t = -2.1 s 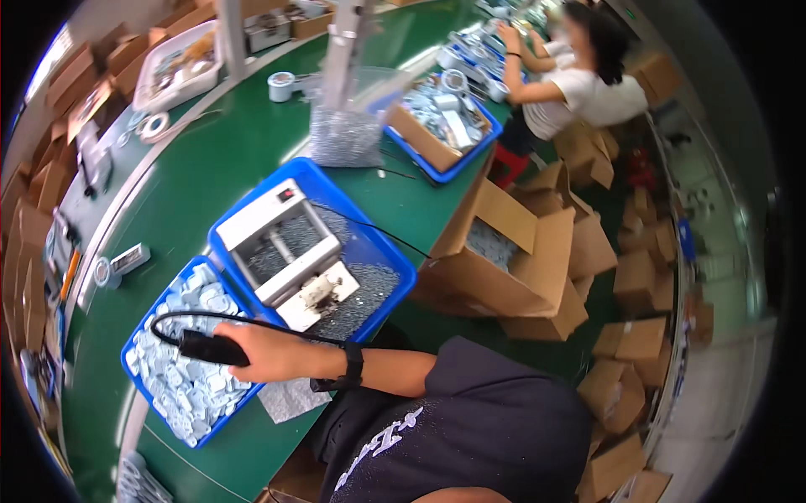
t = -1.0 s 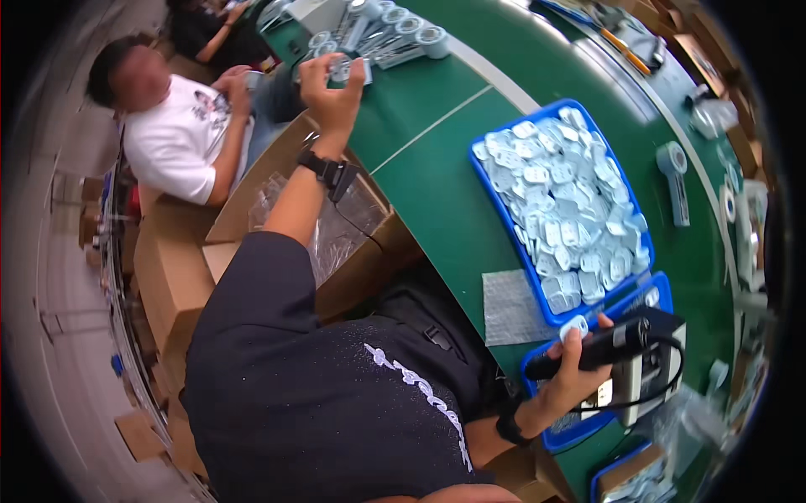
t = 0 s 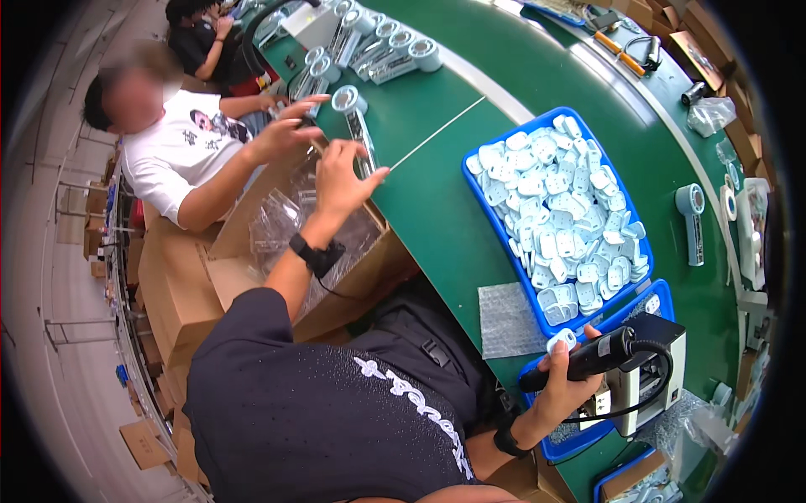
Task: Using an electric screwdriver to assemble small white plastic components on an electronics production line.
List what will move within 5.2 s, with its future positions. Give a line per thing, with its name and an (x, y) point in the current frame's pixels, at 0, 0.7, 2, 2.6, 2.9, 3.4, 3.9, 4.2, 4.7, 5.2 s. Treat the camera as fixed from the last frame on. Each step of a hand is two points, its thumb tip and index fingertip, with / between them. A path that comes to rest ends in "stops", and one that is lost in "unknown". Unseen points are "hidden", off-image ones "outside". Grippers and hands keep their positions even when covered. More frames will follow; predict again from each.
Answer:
black electric screwdriver: (579, 361) (580, 366) (576, 446) (567, 481) (579, 456) (589, 457) (591, 456) (591, 455) (590, 450) (563, 458)
pale blue handheld fan body: (356, 126) (342, 88) hidden hidden hidden hidden hidden hidden hidden hidden
pale blue handheld fan body: (407, 62) (413, 59) (527, 371) (535, 378) (534, 380) stops
small white plastic end cap: (562, 341) (562, 345) (523, 385) (538, 389) stops
left hand: (378, 160)/(360, 144) (395, 77)/(393, 55) (499, 422)/(536, 378) (509, 426)/(554, 382) (511, 427)/(556, 384) (512, 426)/(558, 383) (515, 426)/(558, 385) (516, 424)/(558, 383) (523, 423)/(558, 386) (523, 421)/(555, 390)
right hand: (562, 340)/(590, 325) (561, 345)/(596, 329) (554, 415)/(592, 413) outside outside/(625, 485) outside/(632, 477) outside/(621, 485) outside/(618, 488) outside/(631, 479) outside/(620, 493)

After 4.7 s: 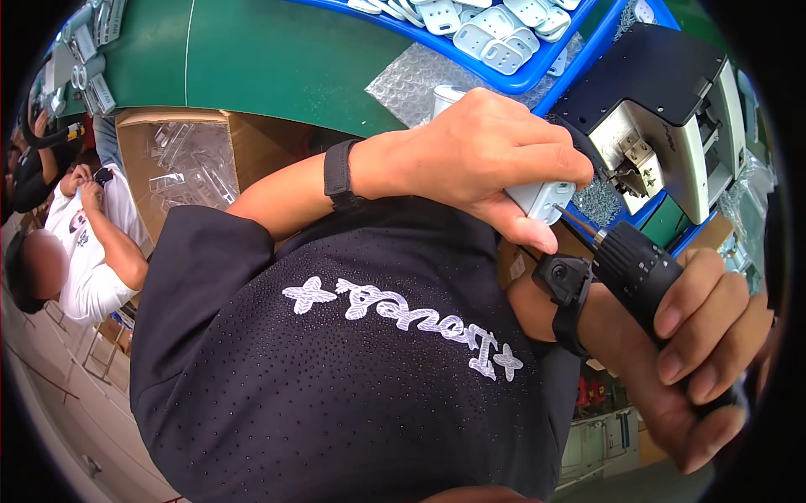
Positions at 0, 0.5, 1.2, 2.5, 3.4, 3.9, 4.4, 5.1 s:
black electric screwdriver: (667, 308) (625, 352) (635, 377) (583, 262) outside (596, 188) (605, 213) (612, 418)
pale blue handheld fan body: hidden hidden (112, 64) (112, 64) (116, 72) (160, 161) (498, 192) (507, 195)
small white plastic end cap: hidden hidden hidden hidden hidden (505, 174) (521, 204) (530, 204)
left hand: (546, 257)/(574, 175) (544, 252)/(573, 184) (520, 276)/(568, 169) unknown
right hand: (690, 459)/(728, 387) (625, 499)/(701, 467) (632, 500)/(685, 463) (557, 212)/(629, 225) outside (505, 172)/(586, 105) (556, 212)/(609, 175) outside

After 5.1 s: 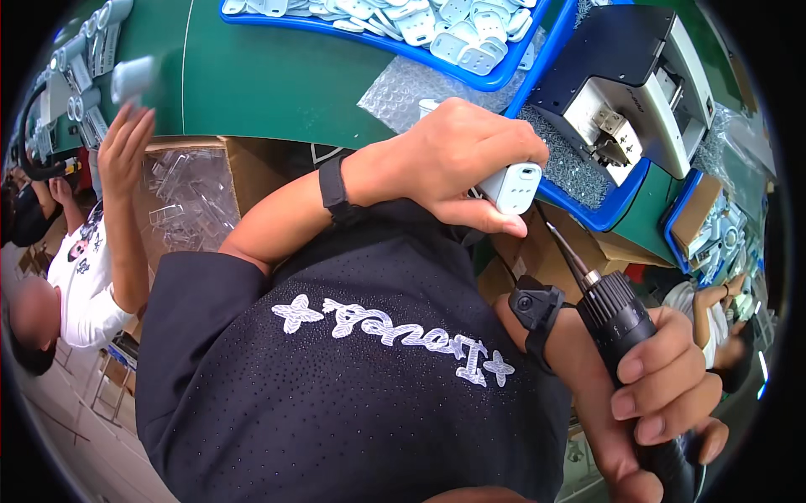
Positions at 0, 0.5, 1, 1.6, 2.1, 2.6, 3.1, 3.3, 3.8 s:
black electric screwdriver: (636, 371) (606, 331) (684, 268) (625, 398) (673, 381) (597, 201) (547, 154) (531, 35) outside
pale blue handheld fan body: (495, 182) (493, 187) (494, 184) (500, 184) (444, 261) hidden hidden hidden hidden
small white plastic end cap: (518, 189) (517, 192) (517, 190) (521, 188) (505, 150) hidden hidden hidden hidden
left hand: (518, 234)/(535, 163) (519, 237)/(534, 167) (518, 234)/(537, 159) (515, 237)/(532, 172) (504, 212)/(522, 141) outside unknown
right hand: (630, 502)/(717, 439) (591, 496)/(691, 423) (712, 304)/(735, 241) (599, 473)/(695, 423) (662, 410)/(730, 344) (581, 185)/(596, 162) (516, 135)/(541, 105) (499, 46)/(548, 24) (465, 24)/outside

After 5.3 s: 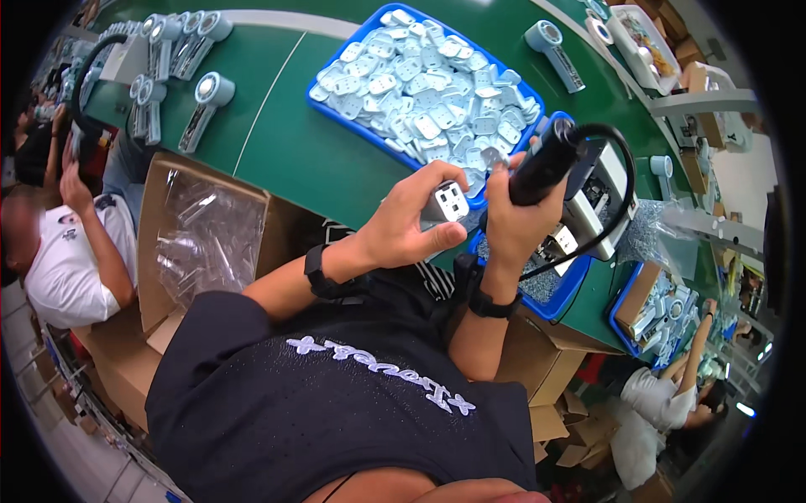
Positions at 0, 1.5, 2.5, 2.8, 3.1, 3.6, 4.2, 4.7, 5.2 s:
black electric screwdriver: (539, 174) (616, 287) (564, 332) (569, 349) (615, 279) (579, 350) (610, 385) (513, 295) (544, 323)
pale blue handheld fan body: (446, 205) (460, 259) (468, 259) (464, 258) (466, 265) (470, 267) (467, 257) (502, 21) (550, 64)
small white plastic end cap: (494, 158) (473, 273) (483, 272) (479, 271) (484, 276) (486, 278) (468, 262) hidden hidden
left hand: (464, 246)/(461, 183) (479, 270)/(491, 261) (479, 291)/(494, 266) (468, 294)/(491, 263) (470, 314)/(496, 263) (472, 315)/(497, 263) (464, 300)/(478, 253) (517, 51)/(531, 30) (524, 56)/(534, 40)
right hand: (494, 171)/(532, 148) (637, 308)/(635, 257) (573, 431)/(615, 339) (595, 437)/(626, 361) (634, 270)/(624, 257) (579, 424)/(617, 358) (560, 403)/(592, 353) (488, 260)/(530, 256) (521, 293)/(552, 278)

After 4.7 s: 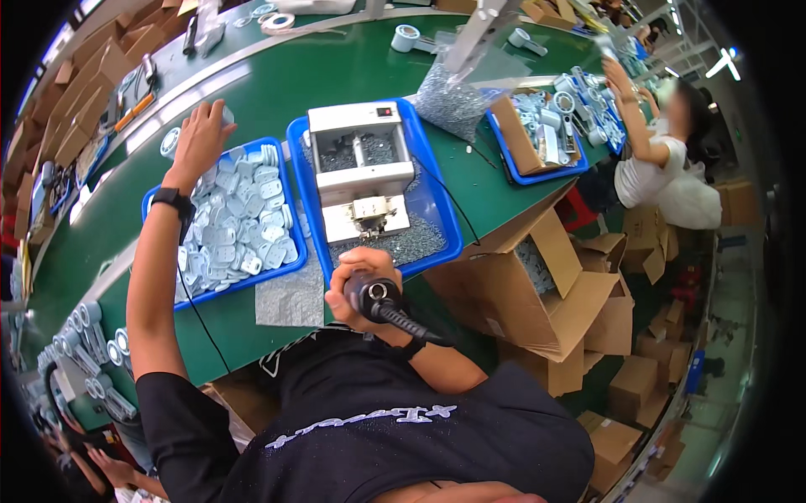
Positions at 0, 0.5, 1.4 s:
black electric screwdriver: (371, 292) (409, 286) (255, 203)
pale blue handheld fan body: (195, 132) (226, 130) (226, 130)
left hand: (232, 127)/(224, 103) (221, 139)/(216, 120) (152, 354)/(125, 359)
right hand: (326, 293)/(347, 256) (359, 292)/(380, 249) (250, 235)/(256, 184)

